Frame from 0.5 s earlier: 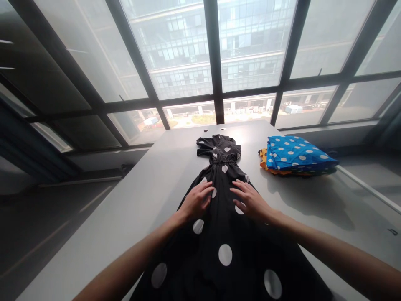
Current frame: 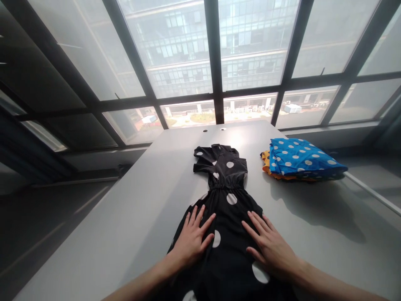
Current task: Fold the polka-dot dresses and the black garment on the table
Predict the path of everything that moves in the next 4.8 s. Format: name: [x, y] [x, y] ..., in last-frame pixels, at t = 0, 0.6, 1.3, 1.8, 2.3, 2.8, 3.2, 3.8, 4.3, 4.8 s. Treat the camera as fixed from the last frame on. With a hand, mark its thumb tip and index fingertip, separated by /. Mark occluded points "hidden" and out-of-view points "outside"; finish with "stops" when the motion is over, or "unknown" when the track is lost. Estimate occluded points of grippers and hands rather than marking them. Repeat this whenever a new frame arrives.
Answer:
black dress with white polka dots: [229, 234] [224, 232] stops
left hand: [212, 234]/[215, 215] [216, 177]/[215, 168] [206, 161]/[202, 161] [231, 182]/[234, 171] [200, 161]/[197, 162] [196, 169]/[189, 162] [216, 177]/[216, 172] [190, 173]/[186, 168] [218, 165]/[215, 159] [221, 160]/[220, 153]
right hand: [248, 246]/[240, 223] [232, 179]/[230, 171] [232, 172]/[229, 172] [237, 168]/[237, 170] [237, 157]/[236, 160] [234, 157]/[233, 159] [231, 150]/[228, 154] [208, 156]/[206, 154] [225, 167]/[227, 160] unknown

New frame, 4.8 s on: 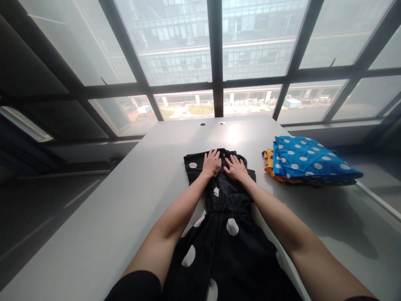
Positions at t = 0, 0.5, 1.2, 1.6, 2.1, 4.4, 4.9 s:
black dress with white polka dots: [222, 236] [220, 233] [224, 237] [225, 239] [226, 238] [224, 215] [224, 235]
left hand: [219, 159]/[218, 152] [224, 159]/[221, 152] [224, 158]/[220, 152] [208, 155]/[207, 148] [202, 163]/[200, 158] [191, 102]/[189, 106] [194, 156]/[196, 159]

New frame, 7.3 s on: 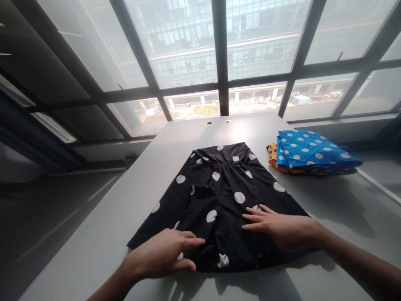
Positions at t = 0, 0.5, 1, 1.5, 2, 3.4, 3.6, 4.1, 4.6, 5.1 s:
left hand: [194, 263]/[209, 240] [226, 164]/[225, 156] [219, 161]/[215, 156] [211, 159]/[205, 156] [210, 161]/[206, 157] [211, 162]/[208, 158] [211, 162]/[208, 158] [212, 155]/[208, 149] [208, 152]/[204, 148] [214, 170]/[214, 158]
right hand: [276, 234]/[240, 228] [227, 164]/[228, 157] [229, 163]/[233, 154] [230, 165]/[232, 158] [230, 165]/[232, 158] [230, 166]/[232, 159] [230, 166]/[232, 159] [231, 154]/[233, 148] [229, 151]/[233, 146] [232, 167]/[230, 159]

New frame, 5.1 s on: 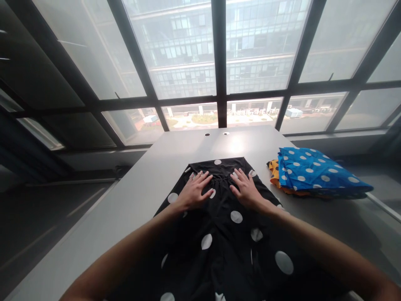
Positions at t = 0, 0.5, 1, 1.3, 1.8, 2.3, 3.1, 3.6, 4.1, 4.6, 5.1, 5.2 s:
left hand: [212, 192]/[212, 177] [206, 234]/[212, 214] [228, 288]/[235, 243] [224, 289]/[235, 249] [221, 220]/[222, 202] [220, 216]/[222, 200] [220, 215]/[221, 201] [219, 214]/[220, 198] [203, 188]/[205, 178] [190, 165]/[188, 163] [197, 166]/[193, 165] [197, 165]/[193, 164]
right hand: [232, 187]/[230, 178] [237, 249]/[229, 226] [238, 267]/[227, 235] [240, 271]/[231, 237] [237, 228]/[234, 206] [236, 222]/[234, 202] [236, 222]/[234, 203] [240, 210]/[238, 198] [246, 188]/[243, 183] [242, 157]/[242, 155] [236, 154]/[240, 156] [237, 154]/[241, 156]

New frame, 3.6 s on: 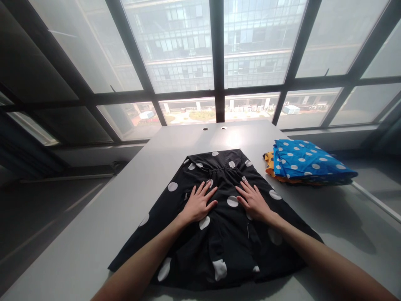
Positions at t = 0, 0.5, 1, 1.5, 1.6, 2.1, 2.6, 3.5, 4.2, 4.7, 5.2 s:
black dress with white polka dots: [219, 217] [219, 217] [219, 217] [219, 217] [219, 219] [217, 187] [217, 180] [218, 196] stops
left hand: [217, 201]/[217, 187] [202, 177]/[203, 169] [188, 157]/[186, 155] [195, 158]/[191, 158] [195, 157]/[191, 157] [188, 132]/[183, 131] [182, 145]/[179, 142] [173, 216]/[181, 217] [224, 179]/[223, 169] [220, 176]/[216, 168] [193, 171]/[189, 168]
right hand: [237, 197]/[235, 187] [242, 177]/[239, 173] [238, 149]/[239, 147] [233, 146]/[237, 149] [234, 146]/[238, 148] [237, 127]/[241, 126] [252, 138]/[254, 136] [270, 216]/[262, 215] [225, 178]/[224, 168] [226, 177]/[228, 169] [238, 172]/[240, 166]

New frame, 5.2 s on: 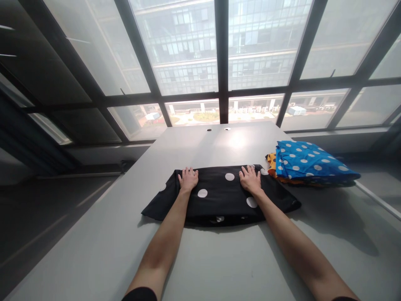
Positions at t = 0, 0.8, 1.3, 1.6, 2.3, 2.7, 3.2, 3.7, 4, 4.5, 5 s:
left hand: [197, 170]/[193, 168] [232, 187]/[232, 176] [232, 186]/[231, 174] [232, 186]/[231, 174] [206, 182]/[203, 174] unknown
right hand: [241, 172]/[242, 167] [229, 176]/[229, 169] [229, 174]/[230, 168] [229, 175]/[230, 169] [243, 177]/[247, 169] [248, 175]/[254, 169] [233, 182]/[232, 173] [234, 185]/[230, 175] [237, 184]/[231, 176] [234, 184]/[233, 173] [235, 182]/[234, 173]

